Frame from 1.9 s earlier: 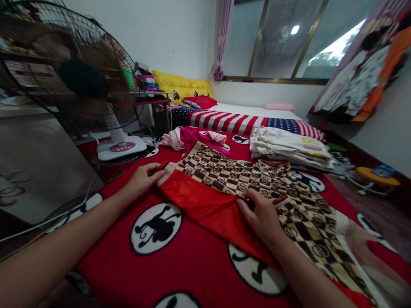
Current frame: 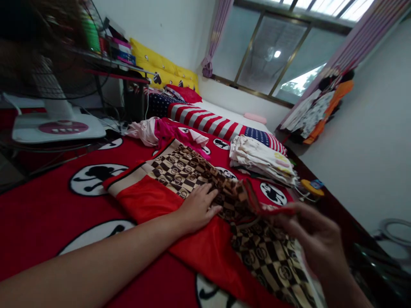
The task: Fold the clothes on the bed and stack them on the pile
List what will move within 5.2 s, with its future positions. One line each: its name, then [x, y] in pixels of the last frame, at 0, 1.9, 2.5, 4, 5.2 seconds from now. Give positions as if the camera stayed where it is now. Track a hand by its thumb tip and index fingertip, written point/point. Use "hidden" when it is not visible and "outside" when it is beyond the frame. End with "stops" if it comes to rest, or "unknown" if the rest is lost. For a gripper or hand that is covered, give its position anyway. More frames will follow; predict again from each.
red and brown checkered top: [209, 210] [211, 218] [223, 218] [200, 209] [217, 226]
left hand: [219, 206]/[219, 194] [151, 155]/[155, 157] [181, 171]/[186, 171] [248, 258]/[257, 221] [146, 160]/[138, 158]
right hand: [279, 213]/[279, 209] [265, 249]/[267, 259] [239, 255]/[237, 256] [292, 237]/[290, 239] [280, 221]/[277, 222]

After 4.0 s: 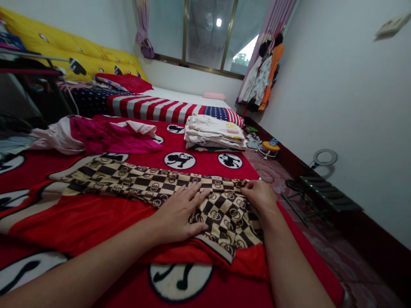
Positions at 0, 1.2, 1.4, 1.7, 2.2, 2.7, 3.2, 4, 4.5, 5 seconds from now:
red and brown checkered top: [154, 201] [172, 210] [173, 208] [173, 207] [177, 204] [176, 206] [177, 208] [179, 215] [179, 212] [221, 215]
left hand: [205, 225]/[210, 191] [54, 171]/[45, 173] [64, 177]/[63, 171] [77, 184]/[87, 176] [69, 180]/[52, 165] [51, 178]/[63, 161] [42, 183]/[57, 185] [91, 211]/[103, 193] [84, 194]/[96, 183] [128, 220]/[135, 206]
right hand: [246, 191]/[245, 194] [230, 182]/[231, 184] [227, 183]/[228, 183] [218, 187]/[220, 185] [117, 226]/[107, 211] [108, 218]/[110, 198] [100, 223]/[103, 218] [48, 217]/[89, 181] [185, 176]/[188, 165] [258, 207]/[258, 199]

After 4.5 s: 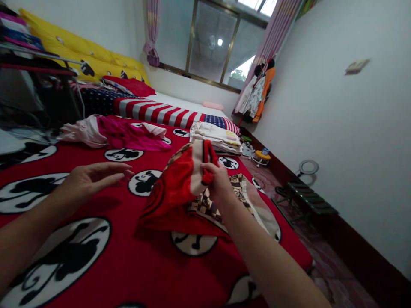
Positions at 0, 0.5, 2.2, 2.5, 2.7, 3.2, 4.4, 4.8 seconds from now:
red and brown checkered top: [196, 192] [221, 205] [189, 151] [200, 192] [201, 190] [203, 194] stops
left hand: [128, 174]/[130, 170] [155, 198]/[155, 191] [133, 160]/[157, 163] [148, 163]/[151, 170] [153, 166]/[153, 171] [187, 191]/[187, 177] [173, 189]/[163, 219] [176, 212]/[177, 208]
right hand: [201, 166]/[202, 159] [251, 197]/[252, 192] [225, 138]/[221, 136] [239, 184]/[239, 180] [239, 183]/[238, 174] [227, 191]/[223, 187] [190, 206]/[186, 211] [195, 205]/[190, 211]

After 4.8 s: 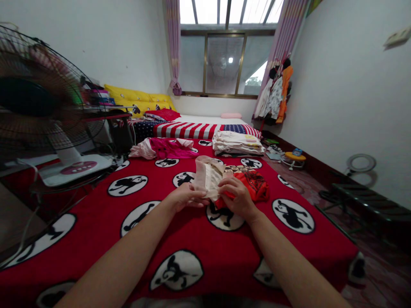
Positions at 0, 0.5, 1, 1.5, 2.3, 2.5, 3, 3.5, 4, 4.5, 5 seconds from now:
red and brown checkered top: [230, 181] [231, 183] [229, 182] [229, 192] [230, 195] [230, 195] [231, 197] [232, 197] [228, 196] [230, 193] [233, 192]
left hand: [209, 195]/[210, 195] [209, 193]/[211, 186] [202, 180]/[200, 176] [209, 160]/[206, 159] [205, 159]/[205, 161] [205, 158]/[206, 163] [204, 160]/[202, 156] [202, 155]/[200, 157] [203, 165]/[200, 163] stops
right hand: [223, 192]/[220, 195] [217, 194]/[217, 190] [212, 199]/[214, 197] [218, 166]/[219, 163] [222, 160]/[224, 160] [226, 158]/[229, 157] [228, 162]/[231, 160] [229, 160]/[228, 160] [235, 157]/[235, 159] [267, 192]/[269, 193] [254, 174]/[259, 181]

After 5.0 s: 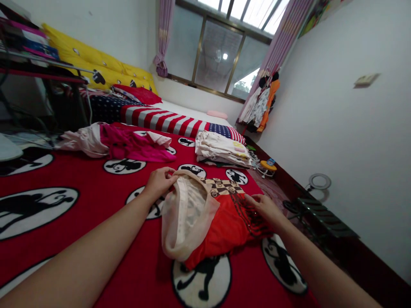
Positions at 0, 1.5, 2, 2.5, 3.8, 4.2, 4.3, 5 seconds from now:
red and brown checkered top: [213, 214] hidden [229, 143] stops
magenta shirt: [132, 144] [132, 144] [132, 144] [132, 144] [178, 108] [181, 187] [180, 188] [188, 200]
left hand: [178, 177]/[176, 174] [171, 162]/[174, 168] [174, 167]/[176, 170] [171, 170]/[174, 168] [164, 143]/[169, 135] unknown

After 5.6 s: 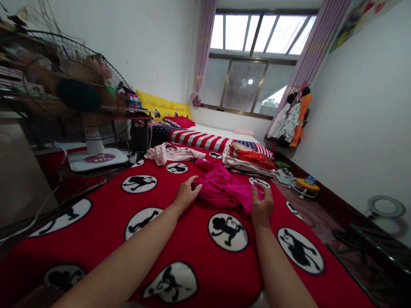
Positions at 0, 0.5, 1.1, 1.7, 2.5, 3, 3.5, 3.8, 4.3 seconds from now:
magenta shirt: [225, 187] [227, 186] [229, 187] [219, 192] [219, 199] [215, 186] [218, 184] [218, 178] [214, 224]
left hand: [201, 185]/[199, 177] [209, 196]/[210, 181] [207, 186]/[209, 186] [193, 173]/[196, 177] [200, 181]/[198, 179] [171, 168]/[165, 162] [188, 205]/[190, 194] [182, 167]/[184, 175] [193, 185]/[189, 173]
right hand: [254, 187]/[256, 183] [237, 190]/[235, 186] [249, 185]/[244, 188] [234, 207]/[231, 207] [249, 191]/[251, 193] [255, 190]/[268, 184] unknown

